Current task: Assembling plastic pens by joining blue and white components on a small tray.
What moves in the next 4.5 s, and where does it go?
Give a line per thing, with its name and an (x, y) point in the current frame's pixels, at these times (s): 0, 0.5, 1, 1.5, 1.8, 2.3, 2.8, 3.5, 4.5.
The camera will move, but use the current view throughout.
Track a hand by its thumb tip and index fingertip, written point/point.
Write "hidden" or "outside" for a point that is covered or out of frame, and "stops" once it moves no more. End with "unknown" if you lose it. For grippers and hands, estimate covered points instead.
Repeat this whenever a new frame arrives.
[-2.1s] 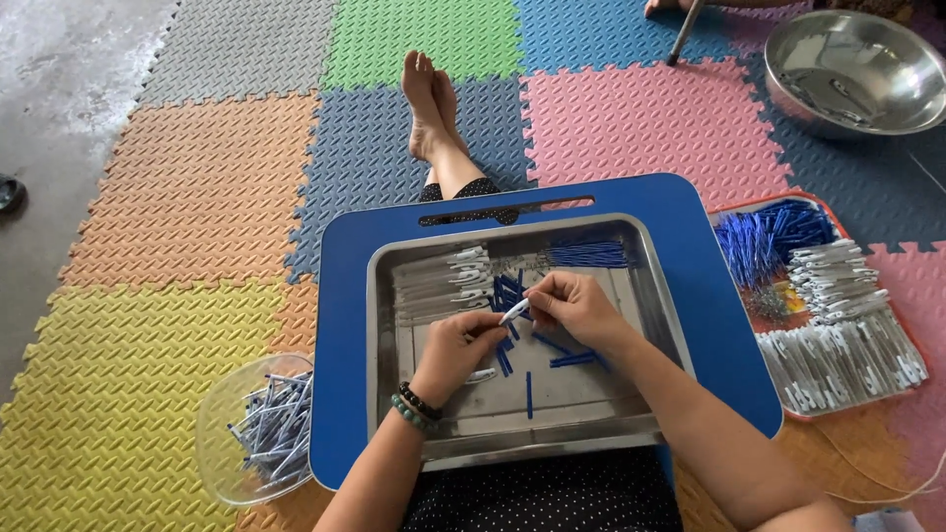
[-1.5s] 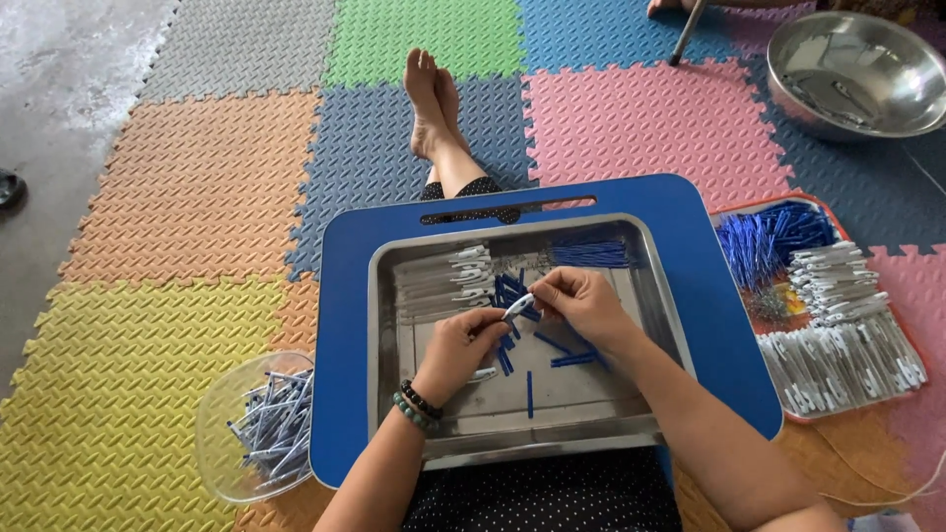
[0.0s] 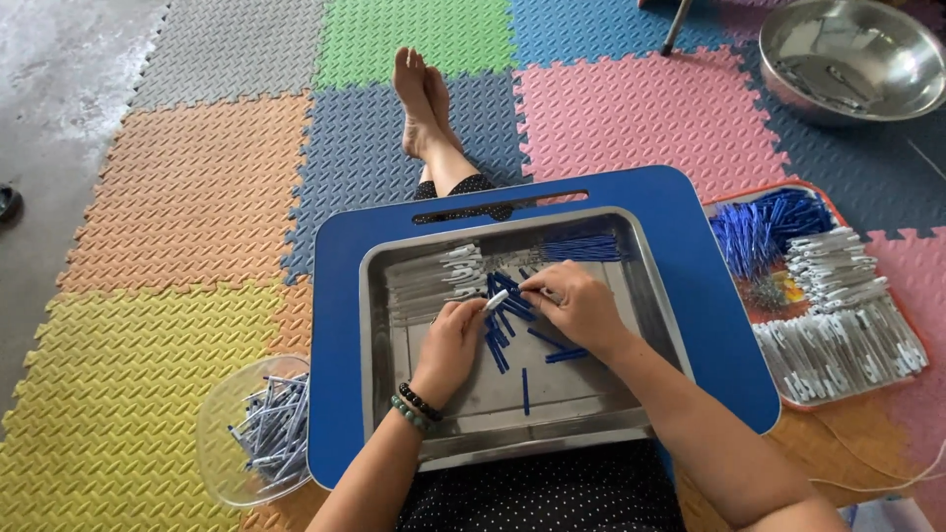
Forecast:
white and clear pen barrel: (491, 304) (496, 308) (488, 299) (493, 303) (497, 307) (506, 322) (478, 303) (497, 311) (500, 312)
short blue plastic tube: (545, 338) (545, 338) (545, 338) (545, 338) (545, 338) (545, 338) (545, 338) (543, 294) (527, 292)
bunch of blue ink refills: hidden hidden (587, 319) (581, 329) (594, 352) (598, 356) (576, 345) (594, 356) (577, 335)
left hand: (480, 314)/(487, 302) (483, 317)/(492, 306) (478, 311)/(491, 298) (483, 318)/(492, 304) (485, 317)/(494, 305) (493, 327)/(503, 316) (471, 309)/(488, 293) (482, 321)/(494, 308) (489, 320)/(499, 308)
right hand: (528, 293)/(524, 288) (525, 298)/(519, 295) (568, 277)/(566, 271) (549, 279)/(545, 276) (527, 290)/(527, 288) (524, 313)/(525, 306) (553, 329)/(559, 318) (531, 297)/(521, 290) (541, 279)/(530, 264)

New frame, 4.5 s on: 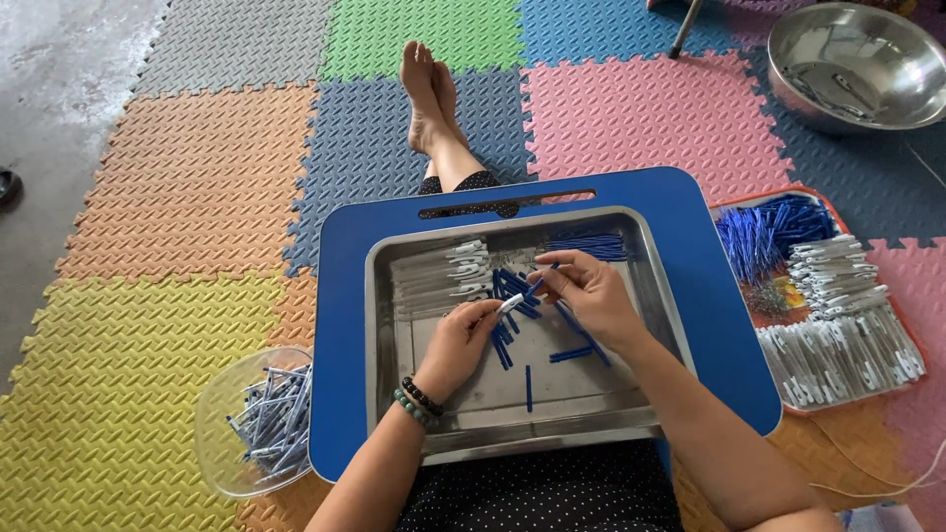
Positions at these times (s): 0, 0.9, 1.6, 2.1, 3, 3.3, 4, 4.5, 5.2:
white and clear pen barrel: (506, 307) (509, 304) (511, 309) (513, 313) (513, 311) (513, 310) (266, 371) hidden hidden
white and clear pen barrel: hidden hidden hidden hidden hidden hidden hidden (460, 307) (502, 300)
bunch of blue ink refills: (582, 332) (581, 331) (597, 351) (598, 353) (587, 340) (597, 351) hidden hidden hidden
left hand: (493, 315)/(504, 303) (492, 317)/(506, 305) (494, 319)/(507, 315) (494, 326)/(509, 321) (493, 331)/(506, 321) (494, 333)/(504, 320) (260, 390)/(253, 374) (451, 320)/(449, 301) (485, 317)/(496, 307)
right hand: (547, 275)/(536, 260) (542, 284)/(540, 273) (531, 302)/(531, 300) (534, 304)/(534, 303) (535, 295)/(534, 300) (533, 293)/(535, 307) (538, 287)/(535, 283) (548, 284)/(551, 281) (532, 287)/(528, 283)

